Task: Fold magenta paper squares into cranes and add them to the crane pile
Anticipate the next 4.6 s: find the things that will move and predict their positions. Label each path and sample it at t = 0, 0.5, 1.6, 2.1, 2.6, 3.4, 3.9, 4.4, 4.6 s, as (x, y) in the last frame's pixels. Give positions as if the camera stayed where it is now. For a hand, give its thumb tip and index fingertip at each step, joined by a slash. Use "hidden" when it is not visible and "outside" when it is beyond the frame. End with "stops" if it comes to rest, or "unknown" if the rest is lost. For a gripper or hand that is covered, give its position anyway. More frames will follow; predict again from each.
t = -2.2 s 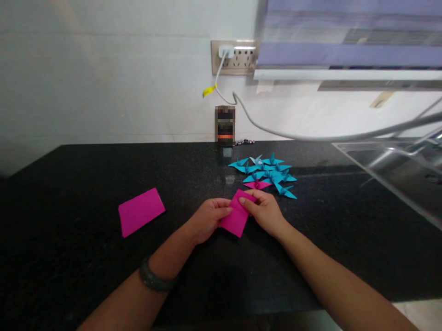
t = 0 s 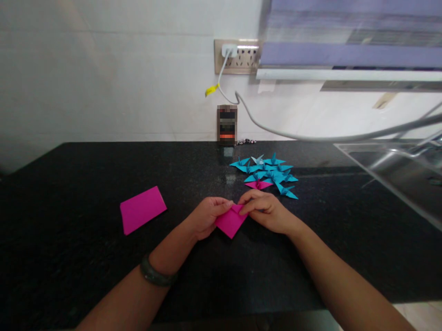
folded magenta paper square: (232, 221) (233, 219) (232, 215) (233, 220) (232, 221) (232, 222) (230, 219) (231, 213) (235, 211)
left hand: (237, 204)/(238, 210) (236, 205)/(235, 207) (232, 197)/(236, 206) (238, 205)/(234, 212) (240, 207)/(238, 214) (240, 209)/(238, 217) (236, 205)/(235, 212) (235, 198)/(230, 211) (234, 196)/(232, 211)
right hand: (247, 210)/(239, 218) (249, 207)/(239, 202) (240, 206)/(244, 208) (238, 209)/(242, 212) (237, 212)/(240, 214) (236, 206)/(239, 209) (250, 189)/(249, 197) (246, 192)/(247, 201) (239, 199)/(247, 208)

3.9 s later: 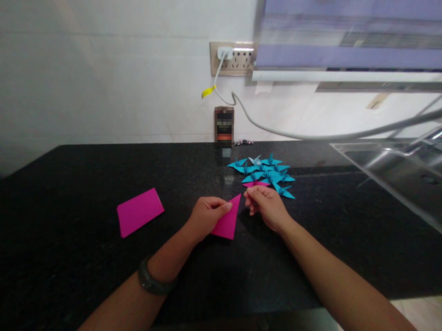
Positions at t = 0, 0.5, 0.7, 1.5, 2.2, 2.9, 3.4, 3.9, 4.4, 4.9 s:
folded magenta paper square: (228, 220) (229, 214) (233, 212) (234, 204) (234, 215) (231, 218) stops
left hand: (233, 206)/(233, 212) (232, 199)/(228, 212) (231, 197)/(229, 212) (234, 204)/(234, 202) (233, 205)/(235, 206) (232, 208)/(235, 209) (230, 207)/(235, 207) (234, 207)/(236, 209) stops
right hand: (247, 189)/(246, 198) (243, 193)/(245, 201) (237, 199)/(245, 208) (240, 195)/(239, 190) (244, 207)/(236, 209) (247, 220)/(233, 218) (249, 218)/(232, 220) (249, 216)/(234, 220) (239, 208)/(238, 207) (238, 210)/(239, 215)

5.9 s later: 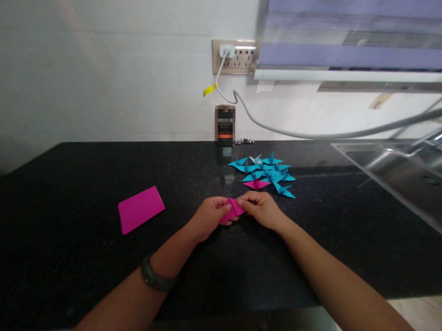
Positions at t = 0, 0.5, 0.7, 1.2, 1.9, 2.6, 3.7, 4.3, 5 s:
folded magenta paper square: (232, 210) (233, 210) (233, 210) (231, 202) (229, 204) (229, 200) (237, 214) (239, 218) (233, 209)
left hand: (235, 207)/(238, 207) (236, 205)/(238, 206) (236, 206)/(238, 206) (232, 202)/(233, 198) (231, 204)/(233, 199) (235, 209)/(231, 200) (239, 224)/(239, 208) (240, 226)/(238, 206) (237, 220)/(232, 201)
right hand: (239, 202)/(236, 206) (238, 204)/(236, 209) (238, 204)/(235, 208) (238, 203)/(234, 192) (240, 206)/(228, 205) (242, 212)/(228, 207) (236, 216)/(245, 215) (234, 205)/(243, 213) (237, 207)/(244, 213)

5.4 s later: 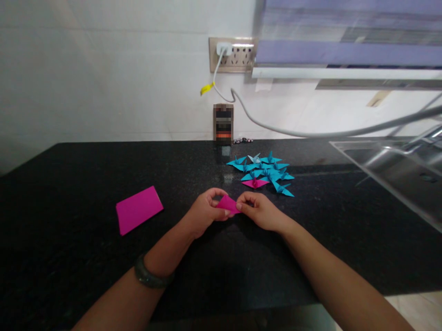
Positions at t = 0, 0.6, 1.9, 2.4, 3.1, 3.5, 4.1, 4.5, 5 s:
left hand: (231, 214)/(227, 197) (232, 212)/(225, 196) (233, 203)/(229, 200) (230, 195)/(230, 210) (221, 189)/(221, 200) (228, 199)/(231, 193) (229, 202)/(230, 192) (229, 200)/(228, 189) (229, 199)/(229, 198)
right hand: (237, 205)/(239, 210) (237, 198)/(244, 206) (236, 202)/(240, 209) (231, 207)/(238, 214) (239, 198)/(239, 190) (234, 206)/(231, 193) (240, 197)/(234, 199) (243, 194)/(238, 195) (242, 196)/(238, 194)

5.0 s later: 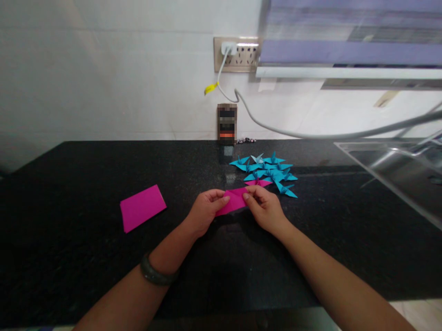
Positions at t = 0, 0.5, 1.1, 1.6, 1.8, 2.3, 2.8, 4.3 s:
folded magenta paper square: (233, 200) (232, 200) (229, 207) (232, 201) (235, 203) (235, 202) (247, 207) (239, 198)
left hand: (233, 199)/(232, 198) (230, 197)/(231, 196) (232, 196)/(232, 201) (230, 195)/(229, 203) (232, 198)/(235, 203) (231, 199)/(236, 204) (240, 207)/(241, 212) (238, 203)/(236, 211)
right hand: (245, 196)/(241, 194) (244, 197)/(239, 195) (242, 207)/(230, 207) (239, 205)/(236, 192) (237, 208)/(235, 195) (239, 205)/(234, 195) (240, 209)/(235, 199) (255, 185)/(246, 201)

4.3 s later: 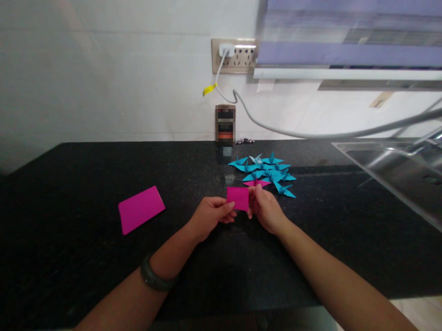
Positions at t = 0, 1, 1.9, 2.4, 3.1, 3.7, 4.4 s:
folded magenta paper square: (238, 199) (237, 198) (243, 203) (236, 194) (235, 204) (234, 200) (233, 218)
left hand: (237, 204)/(235, 212) (241, 207)/(234, 215) (242, 217)/(236, 225) (238, 207)/(234, 216) (233, 199)/(234, 202) (233, 197)/(233, 198) (234, 219)/(235, 214)
right hand: (254, 186)/(245, 201) (239, 200)/(245, 205) (239, 201)/(245, 202) (241, 196)/(243, 183) (242, 196)/(242, 191) (241, 198)/(243, 194) (244, 214)/(241, 203)

